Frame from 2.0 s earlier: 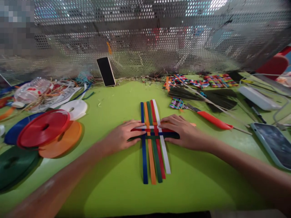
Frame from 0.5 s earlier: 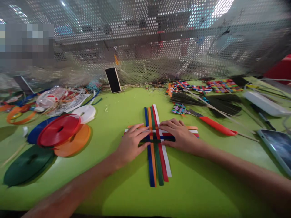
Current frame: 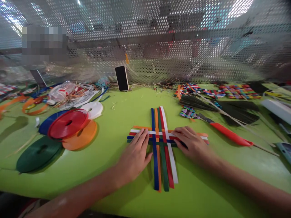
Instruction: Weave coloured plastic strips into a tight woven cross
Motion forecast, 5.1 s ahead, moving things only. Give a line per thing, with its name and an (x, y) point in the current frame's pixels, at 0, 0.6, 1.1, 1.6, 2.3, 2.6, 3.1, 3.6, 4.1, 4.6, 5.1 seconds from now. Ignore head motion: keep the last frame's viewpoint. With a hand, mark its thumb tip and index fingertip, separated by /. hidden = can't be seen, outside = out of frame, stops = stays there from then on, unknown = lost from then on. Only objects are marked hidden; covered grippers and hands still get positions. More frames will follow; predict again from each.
left hand: (153, 151)/(151, 134) (154, 154)/(153, 135) (154, 153)/(152, 135) (153, 153)/(152, 135) (156, 147)/(157, 129) (155, 146)/(158, 129) (155, 146)/(159, 129) (156, 146)/(161, 132) (156, 146)/(160, 135) (159, 149)/(159, 132) (159, 149)/(158, 132)
right hand: (175, 138)/(170, 135) (175, 137)/(167, 133) (176, 136)/(168, 132) (177, 136)/(169, 132) (168, 143)/(165, 131) (168, 143)/(164, 130) (168, 144)/(163, 132) (170, 146)/(163, 133) (170, 146)/(160, 137) (169, 146)/(160, 142) (170, 146)/(160, 144)

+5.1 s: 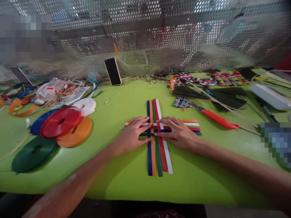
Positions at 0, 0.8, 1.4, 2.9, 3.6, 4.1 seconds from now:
left hand: (153, 140)/(152, 124) (152, 139)/(153, 124) (152, 139)/(154, 130) stops
right hand: (163, 136)/(154, 135) (164, 138)/(157, 134) (165, 139)/(159, 139) (165, 142)/(161, 142) (166, 145)/(161, 145) (167, 141)/(165, 143)

